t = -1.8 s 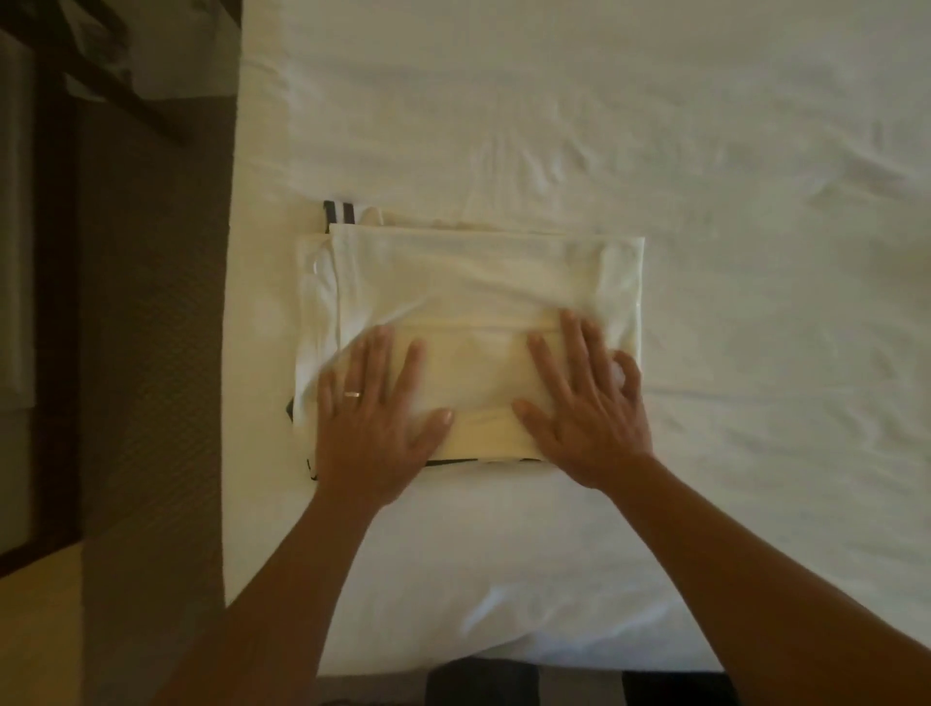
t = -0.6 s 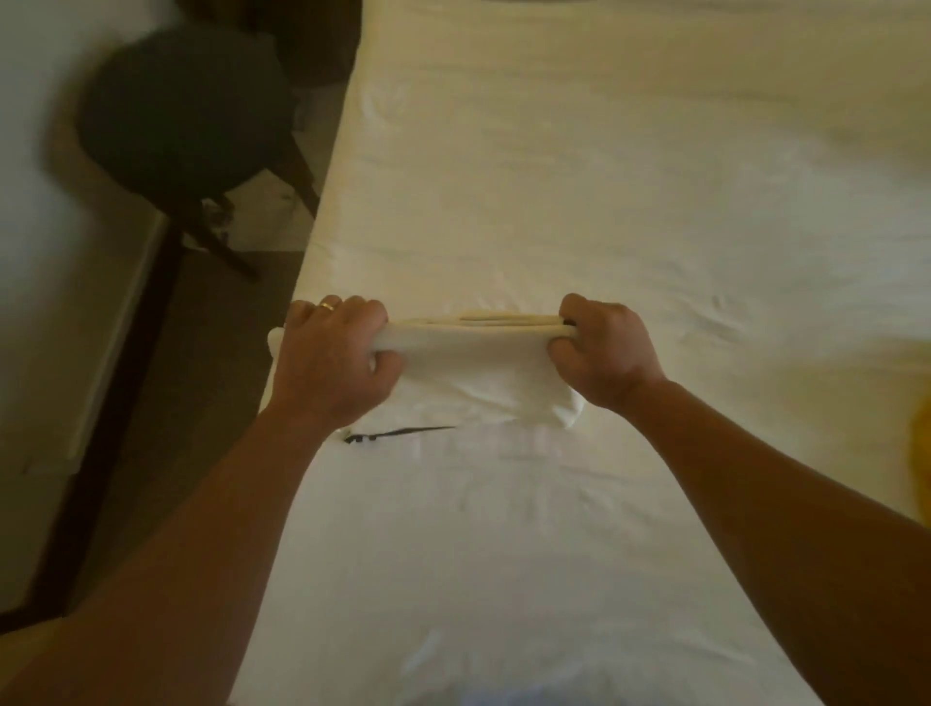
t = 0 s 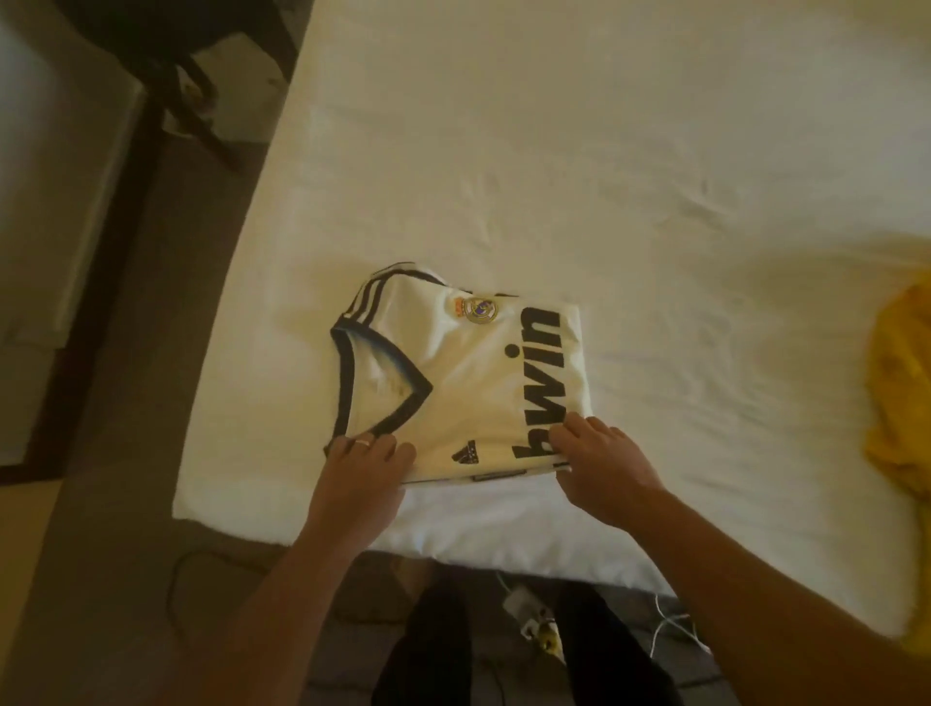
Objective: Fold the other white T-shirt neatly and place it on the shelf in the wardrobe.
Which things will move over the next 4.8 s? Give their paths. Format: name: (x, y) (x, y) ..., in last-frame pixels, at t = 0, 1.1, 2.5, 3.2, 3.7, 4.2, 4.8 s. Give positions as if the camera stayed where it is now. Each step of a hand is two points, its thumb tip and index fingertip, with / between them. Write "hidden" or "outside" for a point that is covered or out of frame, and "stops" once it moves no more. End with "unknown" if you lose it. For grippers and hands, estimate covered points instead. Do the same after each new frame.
white bwin football T-shirt: (463, 381) (471, 392) outside outside outside hidden hidden
left hand: (379, 494)/(392, 466) (411, 374)/(396, 387) outside unknown
right hand: (551, 462)/(546, 438) (545, 386)/(556, 386) outside unknown

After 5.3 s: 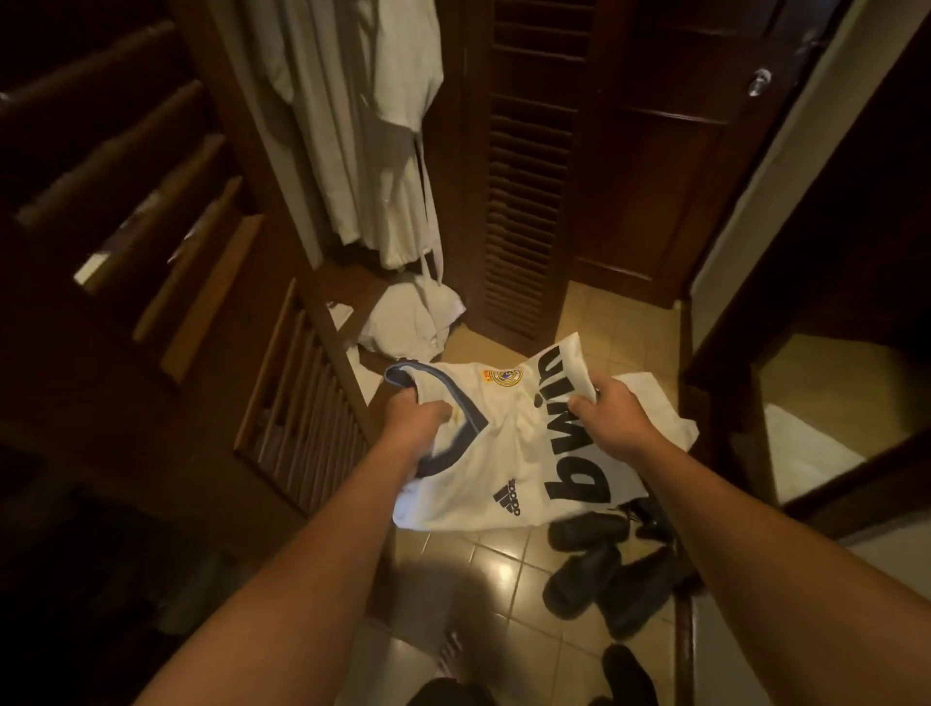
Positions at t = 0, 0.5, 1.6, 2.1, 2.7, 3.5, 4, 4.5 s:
white bwin football T-shirt: (509, 444) (462, 317) (376, 223) (346, 292) (313, 317) (301, 330) stops
left hand: (448, 413)/(445, 397) (414, 307)/(402, 302) (331, 233)/(302, 251) (314, 299)/(297, 313) (276, 324)/(270, 322) (309, 344)/(291, 344) (308, 348)/(284, 350) (317, 333)/(305, 339)
right hand: (571, 396)/(570, 375) (500, 278)/(496, 267) (381, 198)/(371, 197) (350, 268)/(341, 265) (317, 288)/(309, 285) (323, 310)/(326, 307) (321, 321)/(310, 311) (332, 317)/(330, 316)

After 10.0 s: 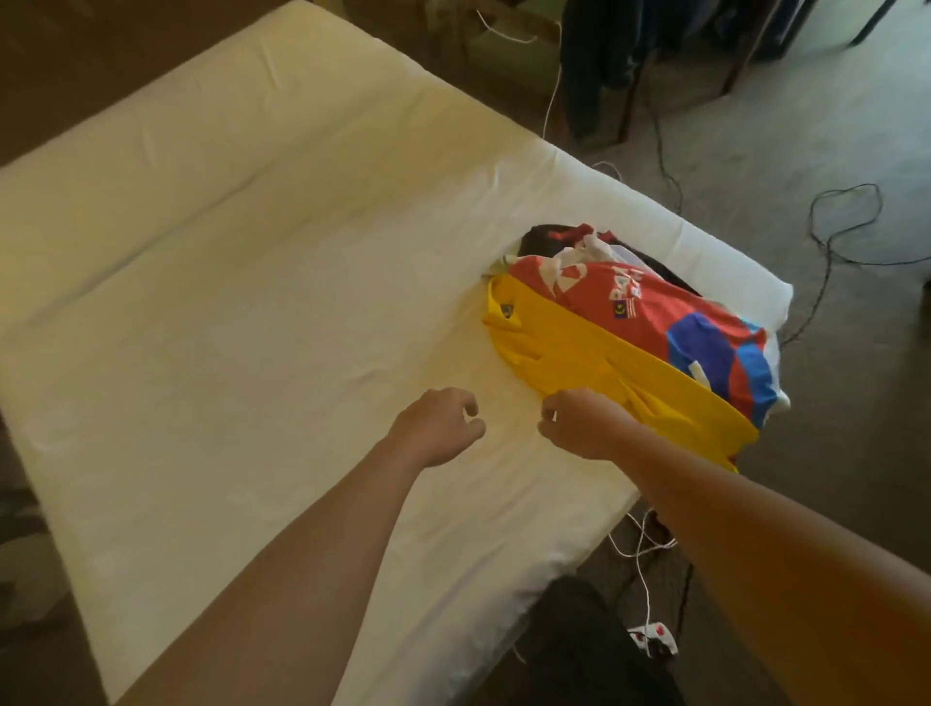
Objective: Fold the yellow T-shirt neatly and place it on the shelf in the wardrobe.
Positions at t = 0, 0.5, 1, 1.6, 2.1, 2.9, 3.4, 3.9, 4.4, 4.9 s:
yellow T-shirt: (611, 373) (611, 373) (553, 376) (557, 391) (367, 467) outside outside outside outside outside
left hand: (484, 421)/(475, 414) (498, 338)/(491, 339) (497, 349)/(491, 352) (452, 371)/(447, 371) (264, 365)/(248, 374) outside outside outside outside outside
right hand: (542, 419)/(548, 422) (552, 318)/(553, 305) (545, 341)/(552, 340) (552, 328)/(546, 321) (308, 389)/(313, 372) outside outside outside outside outside

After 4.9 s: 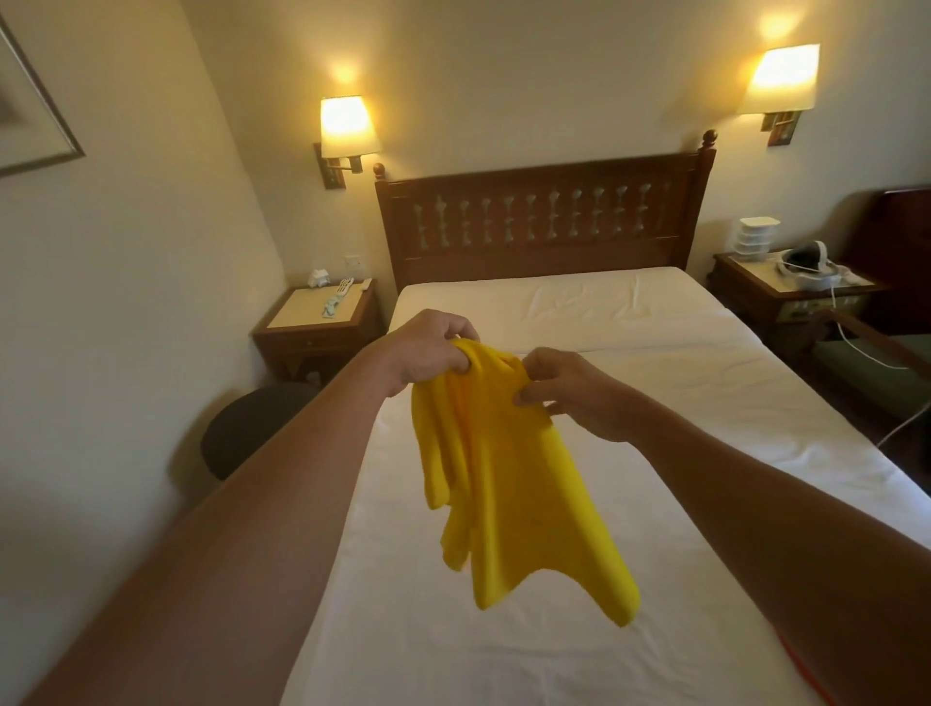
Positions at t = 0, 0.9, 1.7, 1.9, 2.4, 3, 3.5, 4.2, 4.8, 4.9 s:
yellow T-shirt: (509, 473) (525, 502) (502, 459) (497, 430) (496, 372) (518, 554) (531, 555) (529, 557) (509, 559) (504, 560)
left hand: (472, 360)/(482, 354) (453, 397)/(447, 391) (413, 402)/(405, 397) (403, 348)/(401, 345) (404, 334)/(393, 330) (450, 698)/(463, 673) (554, 700)/(562, 670) (550, 681)/(544, 669) (402, 663)/(388, 660) (399, 679)/(393, 682)
right hand: (513, 404)/(514, 388) (546, 432)/(582, 426) (613, 385)/(606, 383) (609, 354)/(601, 350) (615, 348)/(609, 348) (662, 675)/(650, 661) (714, 704)/(694, 676) (702, 698)/outside (452, 681)/(459, 692) (449, 699)/(454, 702)

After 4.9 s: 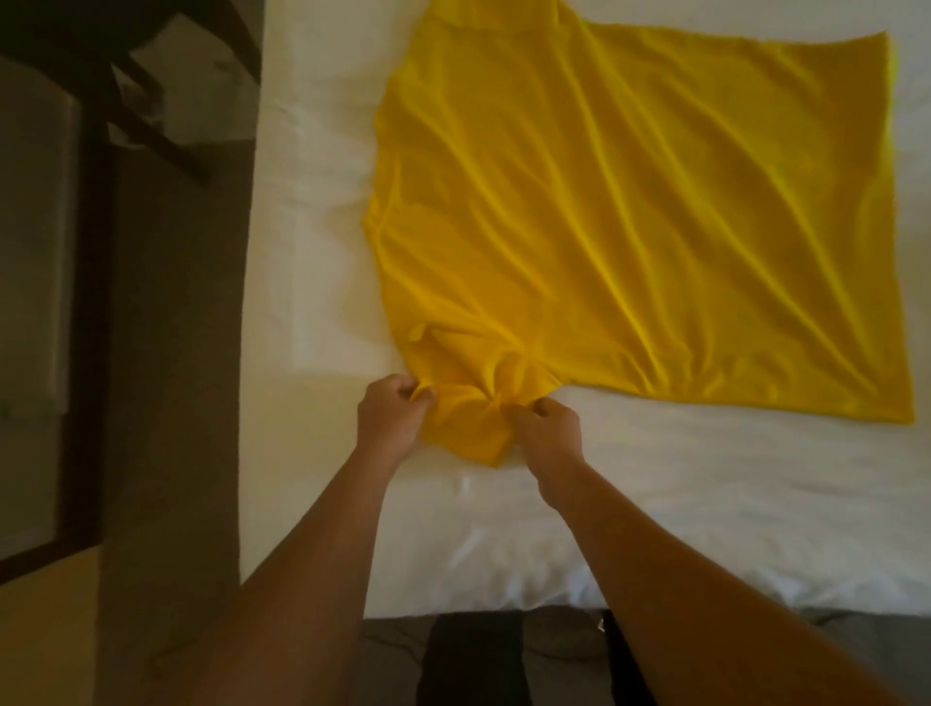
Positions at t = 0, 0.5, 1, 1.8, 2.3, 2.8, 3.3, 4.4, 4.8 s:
yellow T-shirt: (623, 218) (605, 242) (602, 230) (561, 232) (559, 218) (613, 229) (639, 226) (648, 182) (628, 164)
left hand: (434, 389)/(424, 391) (396, 492)/(387, 520) (398, 416)/(393, 427) (377, 260)/(367, 278) (380, 316)/(376, 346) (416, 452)/(401, 460) (549, 428)/(527, 383) (526, 271)/(533, 279) (543, 174)/(534, 182)
right hand: (513, 414)/(525, 422) (517, 471)/(525, 471) (519, 445)/(550, 454) (382, 162)/(375, 134) (439, 252)/(439, 241) (514, 461)/(527, 473) (767, 429)/(764, 397) (853, 280)/(837, 273) (838, 202)/(828, 196)

